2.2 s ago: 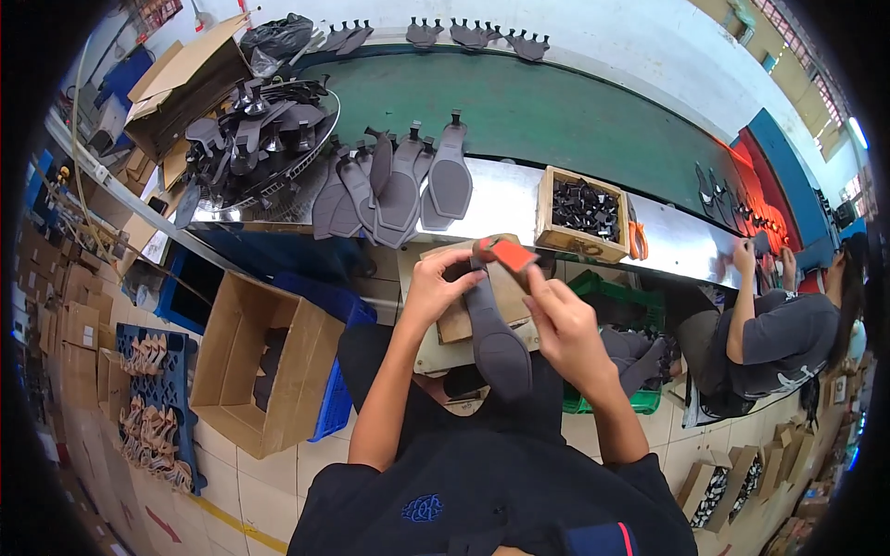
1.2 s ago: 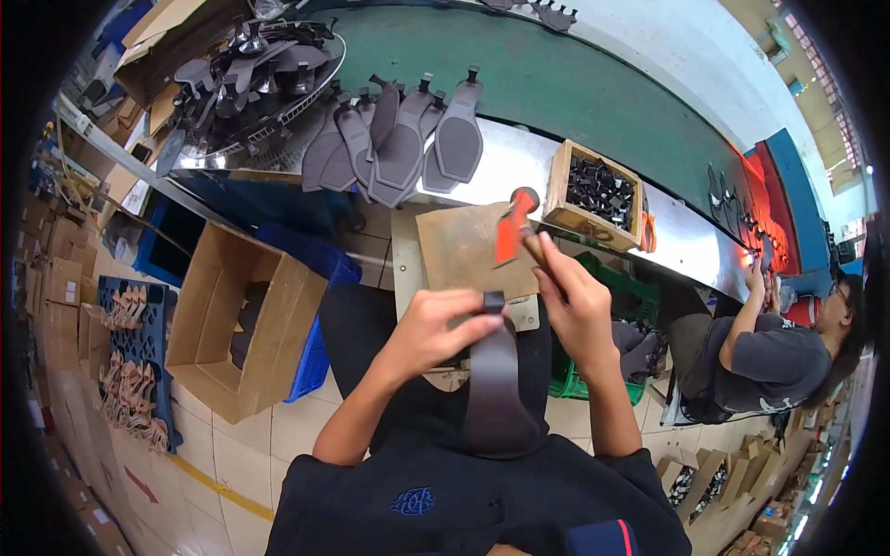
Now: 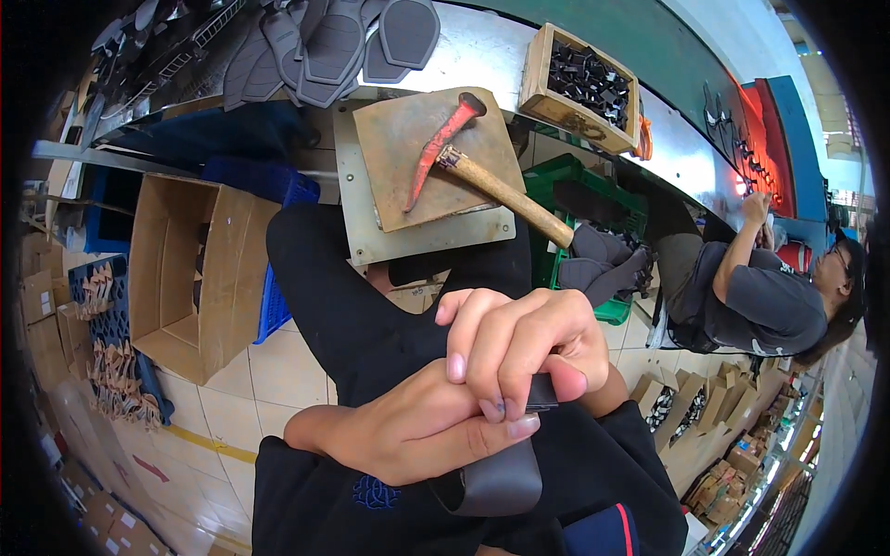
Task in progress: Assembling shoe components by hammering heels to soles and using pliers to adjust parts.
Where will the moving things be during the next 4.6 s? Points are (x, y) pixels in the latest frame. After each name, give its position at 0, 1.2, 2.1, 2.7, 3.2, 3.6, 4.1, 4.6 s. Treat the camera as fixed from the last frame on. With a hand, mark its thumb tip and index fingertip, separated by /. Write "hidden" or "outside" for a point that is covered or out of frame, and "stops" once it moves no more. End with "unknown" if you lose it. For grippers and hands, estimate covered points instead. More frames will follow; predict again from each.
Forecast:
red-headed hammer with wooden handle: (480, 177) (480, 177) (480, 177) (480, 177) (480, 177) (475, 192) (660, 257) (633, 257)
dark gray heeled shoe sole: (498, 466) (579, 365) (603, 269) (609, 264) stops
dark gray heeled shoe sole: hidden (852, 255) (852, 255) (811, 191) (517, 174) (444, 202) (488, 239) (444, 178)
left hand: (517, 439)/(525, 422) (550, 416)/(569, 378) (523, 297)/(522, 271) (499, 232)/(501, 207) (458, 177)/(455, 135) (396, 147)/(391, 115) (487, 121)/(501, 71) (558, 73)/(557, 71)
right hand: (595, 407)/(501, 412) (612, 307)/(628, 244) (610, 259)/(622, 255) (698, 134)/(694, 142) (541, 260)/(509, 200) (489, 234)/(510, 202) (633, 244)/(615, 270) (612, 249)/(597, 274)

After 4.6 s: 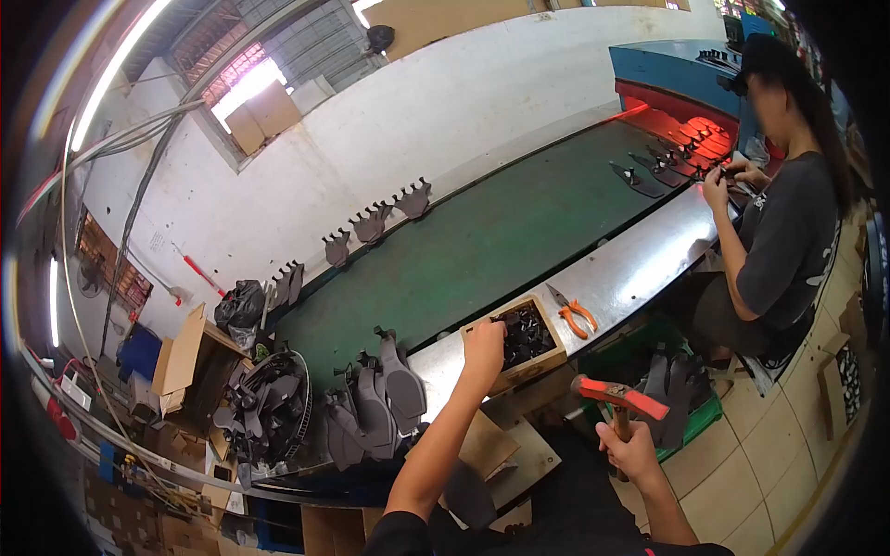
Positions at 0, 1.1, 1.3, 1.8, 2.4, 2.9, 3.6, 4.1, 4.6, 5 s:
red-headed hammer with wooden handle: (620, 414) (530, 447) (514, 451) (487, 422) (445, 428) (427, 420) (438, 449) (444, 449) (460, 433) (466, 440)
dark gray heeled shoe sole: (462, 486) (462, 486) (462, 486) (462, 486) (491, 479) (486, 482) (495, 482) (494, 479) (494, 481) (503, 527)
small black heel tip: hidden (467, 484) (461, 492) (451, 446) (442, 438) (438, 436) (444, 434) (445, 433) (442, 436) (465, 495)
left hand: (501, 338)/(500, 336) (463, 498)/(448, 489) (454, 511)/(454, 504) (443, 465)/(430, 451) (450, 441)/(439, 431) (449, 440)/(442, 429) (450, 443)/(442, 429) (464, 452)/(411, 421) (462, 454)/(424, 423) (474, 503)/(475, 490)
right hand: (598, 426)/(606, 446) (476, 498)/(470, 469) (470, 502)/(465, 479) (458, 455)/(457, 441) (450, 435)/(441, 427) (447, 433)/(436, 420) (476, 466)/(443, 441) (475, 464)/(450, 439) (485, 446)/(468, 423) (494, 452)/(477, 434)

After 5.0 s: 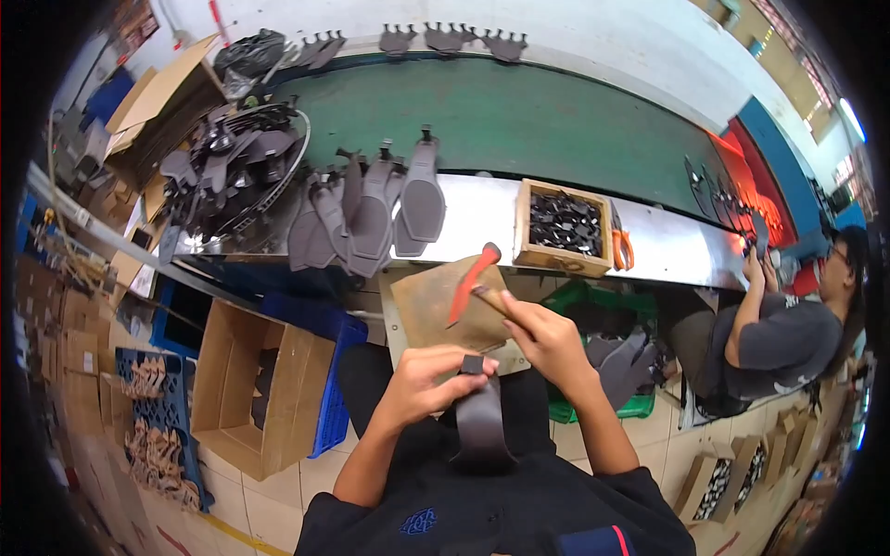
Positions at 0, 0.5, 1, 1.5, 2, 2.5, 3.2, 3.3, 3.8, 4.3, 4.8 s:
red-headed hammer with wooden handle: (491, 297) (491, 319) stops
dark gray heeled shoe sole: (480, 417) (513, 452) (526, 463) (532, 486) (532, 488) (532, 478) (544, 481) (544, 476) (547, 463) (542, 460) (548, 475)
small black heel tip: (473, 364) (505, 381) (535, 404) (540, 429) (546, 440) (539, 432) (551, 435) (546, 432) (537, 422) (514, 410) (540, 425)
left hand: (482, 379)/(485, 362) (514, 395)/(510, 409) (545, 420)/(548, 445) (542, 445)/(540, 470) (546, 458)/(555, 481) (537, 454)/(551, 474) (541, 462)/(557, 473) (544, 452)/(559, 469) (542, 440)/(552, 461) (525, 432)/(535, 445) (544, 449)/(550, 463)
right hand: (507, 326)/(505, 297) (628, 253)/(618, 255) (563, 396)/(516, 406) (567, 415)/(524, 438) (580, 419)/(524, 449) (570, 413)/(515, 441) (584, 422)/(525, 441) (584, 421)/(519, 437) (575, 403)/(505, 426) (556, 382)/(540, 377) (581, 416)/(522, 441)

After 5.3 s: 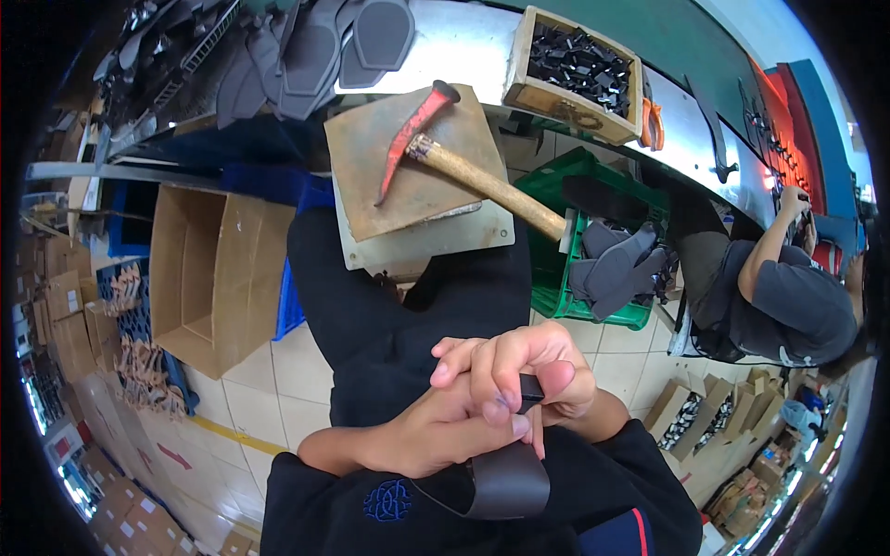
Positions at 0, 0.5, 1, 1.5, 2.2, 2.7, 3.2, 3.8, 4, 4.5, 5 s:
orange-handled pliers: (651, 113) (651, 113) (651, 113) (651, 113) (651, 113) (651, 102) (567, 331) (522, 335) (528, 333) (521, 345) (522, 358)
dark gray heeled shoe sole: (506, 477) (509, 461) (538, 455) (559, 453) (553, 414) (517, 393) (433, 427) (403, 440) (400, 444) (401, 450) (393, 470)
small black heel tip: (530, 386) (534, 369) (548, 364) (560, 367) (533, 328) (518, 286) (443, 312) (424, 325) (422, 327) (421, 335) (425, 355)
left hand: (519, 423)/(537, 444) (532, 407)/(543, 422) (534, 407)/(548, 399) (521, 387)/(506, 315) (551, 364)/(543, 367) (525, 323)/(525, 340) (447, 358)/(456, 368) (410, 369)/(440, 374) (408, 372)/(441, 379) (408, 381)/(455, 376) (402, 407)/(449, 407)
right hand: (581, 372)/(491, 407) (594, 346)/(500, 381) (598, 340)/(517, 382) (616, 346)/(551, 381) (608, 291)/(562, 263) (637, 109)/(645, 120) (579, 374)/(576, 357) (568, 386)/(574, 345) (580, 392)/(583, 351) (566, 394)/(578, 354) (568, 398)/(556, 359)

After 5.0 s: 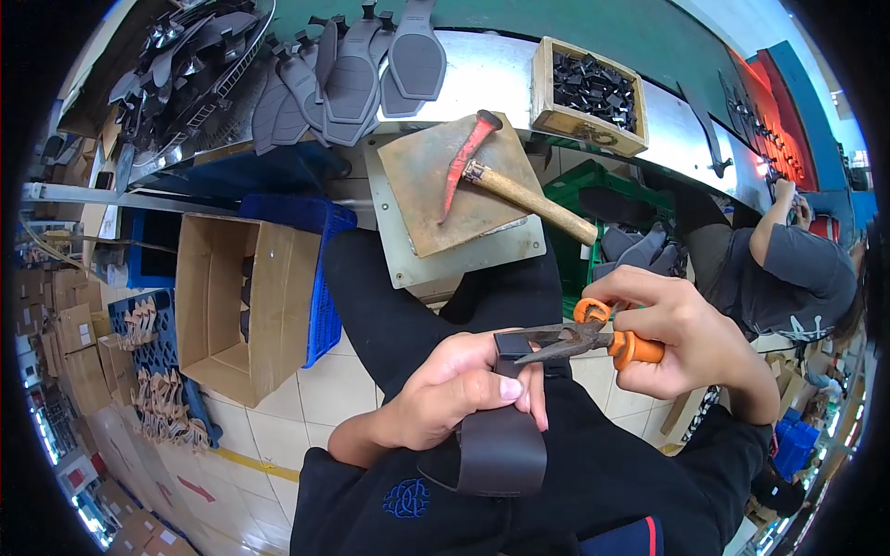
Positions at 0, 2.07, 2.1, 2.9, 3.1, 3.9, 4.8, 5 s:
red-headed hammer with wooden handle: (505, 188) (505, 188) (505, 188) (505, 188) (505, 188) (505, 188) (505, 188) (501, 207)
orange-handled pliers: (590, 338) (666, 113) (666, 105) (676, 125) stops
dark gray heeled shoe sole: (501, 448) (483, 381) (483, 380) hidden hidden (338, 72) (361, 61) (361, 61)
dark gray heeled shoe sole: (705, 128) (705, 128) (705, 128) (705, 128) (705, 128) (708, 130) (447, 258) (445, 260)
small black heel tip: (512, 345) (495, 279) (495, 276) hidden hidden hidden hidden hidden
left hand: (509, 386)/(539, 385) (509, 314)/(516, 336) (511, 310)/(517, 332) (557, 247)/(577, 278) (556, 241)/(575, 267) (327, 82)/(317, 51) (485, 178)/(461, 130) (454, 152)/(439, 123)
right hand: (627, 367)/(613, 336) (667, 121)/(673, 125) (665, 116)/(670, 114) (618, 265)/(586, 258) (590, 256)/(572, 253) (717, 159)/(718, 169) (513, 214)/(546, 144) (527, 249)/(545, 224)

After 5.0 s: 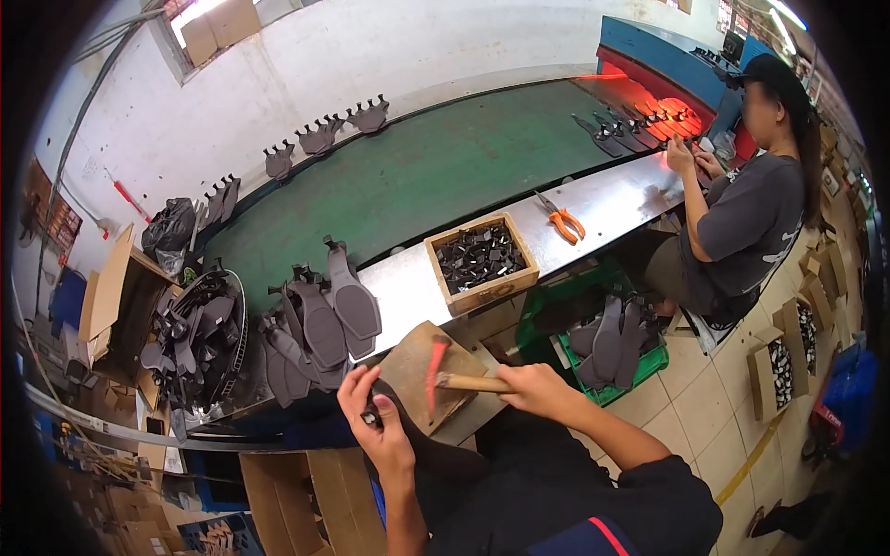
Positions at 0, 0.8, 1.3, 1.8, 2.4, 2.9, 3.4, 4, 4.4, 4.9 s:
red-headed hammer with wooden handle: (462, 382) (600, 359) (571, 299) (569, 283) (490, 319) (408, 310) (406, 333) (401, 345) (417, 367) (468, 356)
dark gray heeled shoe sole: (424, 445) (431, 404) (431, 404) (431, 404) (431, 404) (441, 398) (456, 406) stops
small black heel tip: hidden hidden hidden (470, 249) (438, 370) (394, 345) (401, 357) stops
left hand: (386, 387)/(375, 368) (478, 265)/(480, 259) (480, 267)/(485, 257) (469, 254)/(469, 251) (432, 389)/(431, 378) (400, 351)/(380, 338) (410, 363)/(398, 353) (408, 361)/(397, 351) (406, 363)/(398, 351) (425, 381)/(363, 339)
right hand: (495, 401)/(499, 376) (583, 370)/(577, 378) (550, 314)/(543, 311) (543, 297)/(537, 288) (445, 377)/(434, 356) (405, 349)/(396, 321) (409, 357)/(402, 347) (412, 357)/(401, 343) (446, 387)/(418, 354) (469, 400)/(440, 376)

